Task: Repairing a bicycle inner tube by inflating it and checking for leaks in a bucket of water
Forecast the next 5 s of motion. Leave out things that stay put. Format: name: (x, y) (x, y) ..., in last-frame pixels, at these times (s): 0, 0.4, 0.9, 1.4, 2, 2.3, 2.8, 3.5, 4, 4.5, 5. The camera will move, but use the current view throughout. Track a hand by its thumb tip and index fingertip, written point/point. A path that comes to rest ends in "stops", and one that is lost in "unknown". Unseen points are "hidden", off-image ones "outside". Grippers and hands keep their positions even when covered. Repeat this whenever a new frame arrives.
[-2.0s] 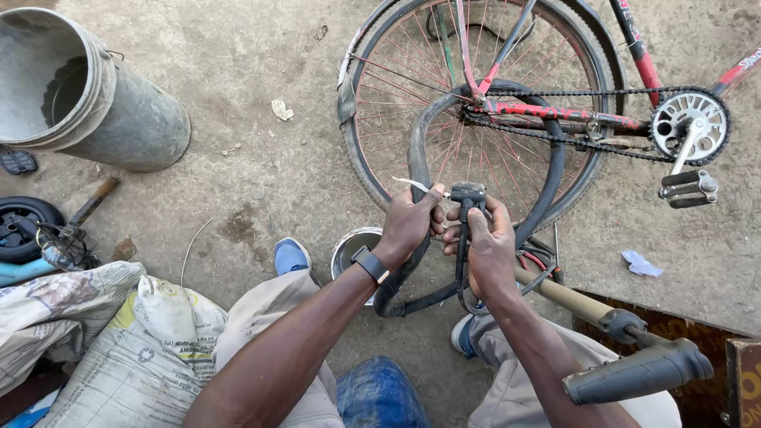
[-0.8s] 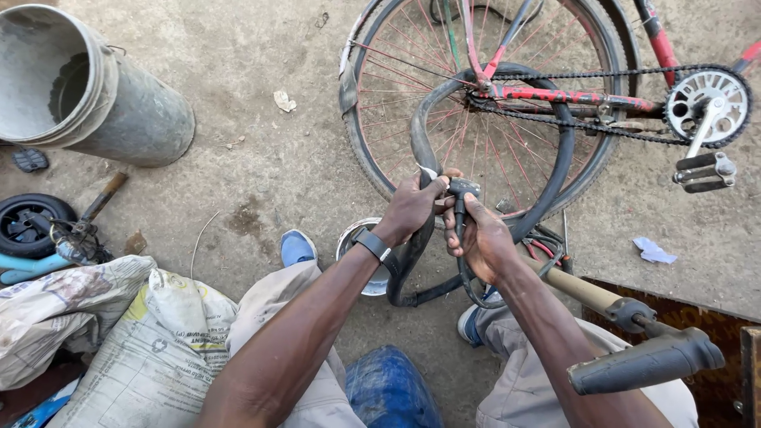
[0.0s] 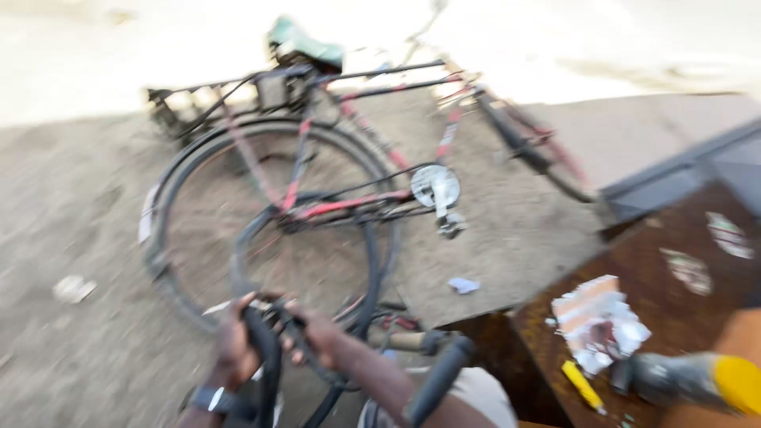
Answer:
black bicycle inner tube: (259, 327) (264, 307) (274, 328) (273, 330) (265, 329) (270, 338) (273, 337) (279, 329) (273, 340) stops
floor pump with hose: (404, 341) (412, 350) (404, 384) (453, 411) (426, 406) (425, 399) (391, 381) (391, 385) outside (384, 379) outside
white plastic strip: (218, 308) (234, 306) (248, 322) (250, 329) (244, 324) (245, 327) (250, 328) (257, 321) stops
left hand: (255, 294)/(280, 293) (267, 300)/(277, 313) (280, 317)/(283, 332) (278, 322)/(284, 338) (269, 320)/(276, 335) (273, 322)/(280, 339) (277, 325)/(283, 340) (285, 323)/(291, 335) (276, 328)/(281, 341) (277, 324)/(287, 338) (281, 327)/(288, 340)
right hand: (290, 305)/(278, 328) (312, 396)/(322, 353) outside/(414, 392) (511, 321)/(558, 361) (484, 329)/(526, 360) (432, 358)/(478, 375) (397, 361)/(419, 370) (380, 356)/(414, 360) (639, 351)/(680, 378) (380, 329)/(404, 323) (564, 367)/(562, 349)

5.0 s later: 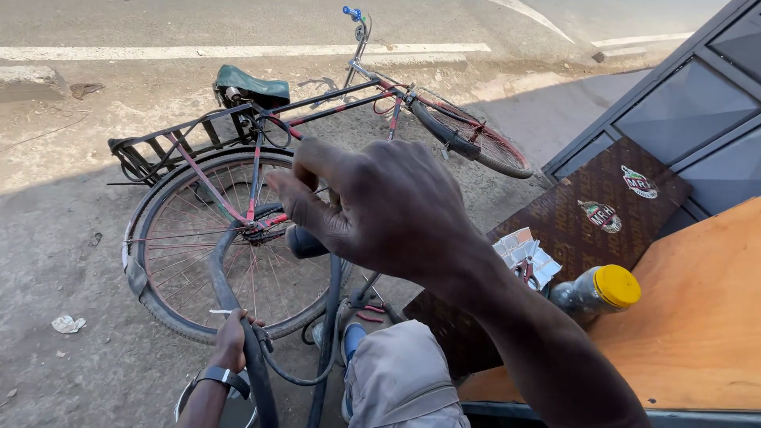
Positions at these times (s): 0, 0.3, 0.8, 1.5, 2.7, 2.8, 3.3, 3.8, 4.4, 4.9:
black bicycle inner tube: (240, 319) (235, 322) (238, 316) (246, 311) (217, 326) (211, 324) (198, 332) (189, 331) stops
floor pump with hose: (359, 300) (326, 314) (320, 316) (318, 306) (311, 320) (312, 316) (328, 302) stops
white plastic strip: (221, 311) (217, 315) (221, 308) (231, 304) (193, 313) (187, 314) (173, 323) (164, 320) stops
left hand: (245, 312)/(251, 321) (241, 315)/(248, 324) (243, 308)/(249, 318) (252, 305)/(270, 316) (223, 310)/(229, 319) (219, 311)/(225, 321) (201, 319)/(208, 328) (193, 317)/(198, 328) (189, 317)/(196, 326) (195, 314)/(200, 324)
right hand: (274, 186)/(306, 198) (290, 263)/(322, 264) (301, 289)/(314, 290) (296, 284)/(327, 288) (304, 302)/(328, 307) (304, 302)/(329, 302) (312, 259)/(337, 260) (318, 270)/(323, 278) (321, 271)/(337, 267) (319, 254)/(325, 245)

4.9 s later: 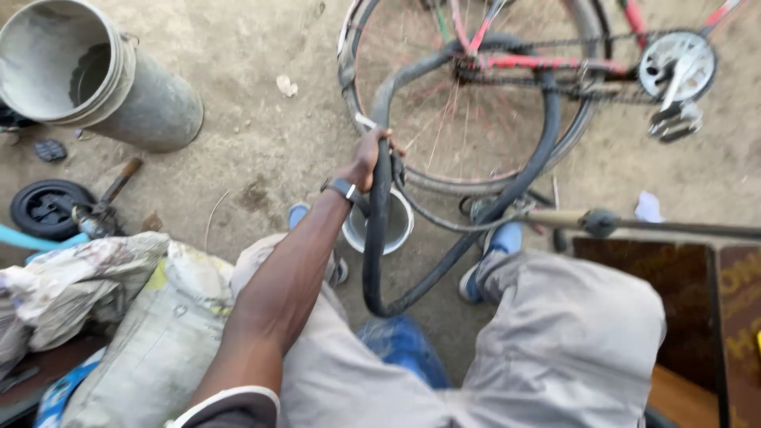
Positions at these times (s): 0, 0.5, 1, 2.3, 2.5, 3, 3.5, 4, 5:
floor pump with hose: (571, 220) (550, 216) (565, 224) (565, 211) (555, 208) (542, 207) (551, 210) (541, 189) (539, 195)
right hand: (605, 146)/(619, 136) (574, 158)/(590, 153) (611, 146)/(608, 150) (684, 97)/(662, 104) (588, 144)/(587, 123) (559, 143)/(557, 124) (401, 153)/(402, 144) (395, 156)/(393, 132) (400, 148)/(406, 131)

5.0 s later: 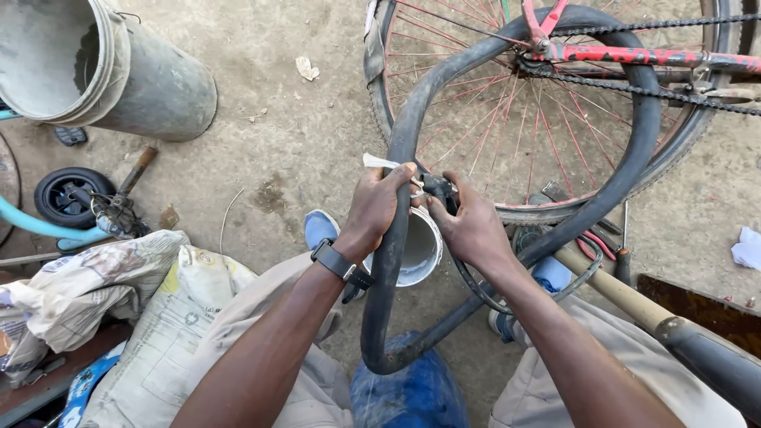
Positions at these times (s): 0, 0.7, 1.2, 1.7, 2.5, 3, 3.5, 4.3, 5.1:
black bicycle inner tube: (401, 188) (407, 162) (423, 132) (418, 164) (395, 189) (387, 186) (330, 180) (304, 185) (314, 171)
floor pump with hose: (624, 297) (462, 186) (477, 165) (477, 175) (632, 322) (665, 339) (653, 320) (603, 299) (623, 308)
white plastic strip: (380, 163) (393, 160) (421, 156) (426, 161) (434, 191) (510, 141) (483, 163) (428, 230) (430, 228)
left hand: (416, 166)/(416, 176) (423, 167)/(415, 171) (441, 165)/(427, 166) (439, 175)/(424, 169) (412, 161)/(411, 168) (403, 161)/(403, 169) (345, 205)/(320, 174) (312, 157)/(309, 156) (317, 142)/(325, 148)
right hand: (429, 200)/(440, 171) (443, 196)/(460, 178) (453, 164)/(458, 157) (457, 174)/(458, 171) (445, 191)/(447, 170) (537, 154)/(550, 140) (513, 171)/(517, 155) (452, 230)/(453, 215) (454, 230)/(456, 216)

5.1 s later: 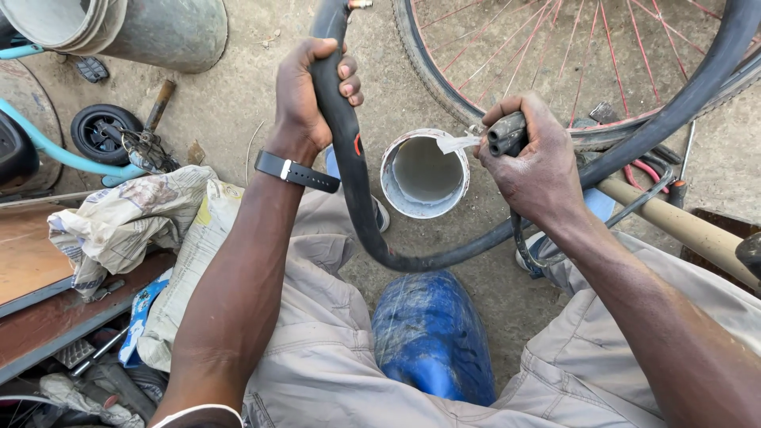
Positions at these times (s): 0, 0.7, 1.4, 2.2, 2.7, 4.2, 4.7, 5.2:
black bicycle inner tube: (329, 81) (367, 79) (376, 81) (368, 78) (380, 64) (456, 15) (457, 25) (438, 4)
floor pump with hose: (678, 224) (683, 225) (678, 223) (671, 218) (676, 222) hidden hidden (651, 231)
white plastic strip: (458, 143) (425, 212) (434, 207) (428, 221) (433, 217) hidden hidden hidden
left hand: (331, 44)/(341, 52) (370, 27)/(366, 41) (378, 26)/(374, 42) (358, 26)/(412, 26) (361, 28)/(413, 19) outside (468, 28)/(495, 41) (437, 76)/(465, 91)
right hand: (485, 143)/(488, 127) (408, 176)/(407, 150) (422, 169)/(423, 144) (401, 196)/(391, 168) (412, 188)/(402, 169) unknown

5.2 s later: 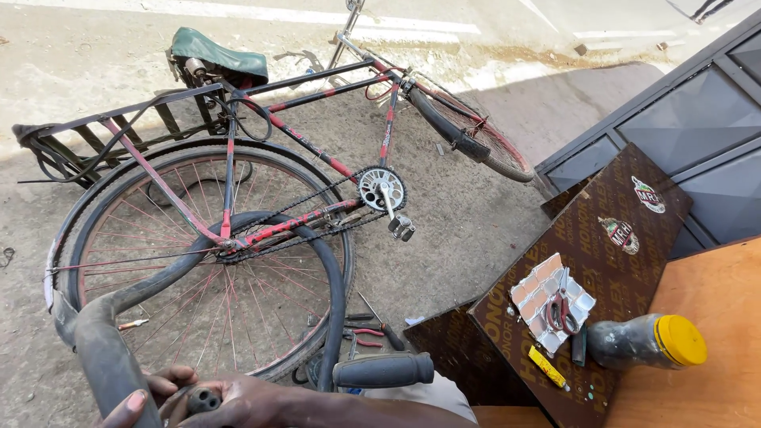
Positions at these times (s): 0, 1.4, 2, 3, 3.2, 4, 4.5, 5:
black bicycle inner tube: (109, 357) outside outside outside outside outside outside outside
floor pump with hose: (363, 376) (365, 359) stops
white plastic strip: hidden outside (583, 371) hidden hidden (557, 415) (568, 422) (568, 422)
yellow glue tube: (546, 365) (546, 365) (546, 365) (546, 365) (546, 365) (564, 367) (563, 374) (563, 374)
left hand: (136, 400)/(171, 392) outside outside outside outside outside outside outside
right hand: (199, 422)/outside outside (588, 381)/(593, 377) (563, 397)/(581, 397) (578, 397)/(589, 397) (579, 385)/(586, 380) (603, 399)/(615, 391) outside

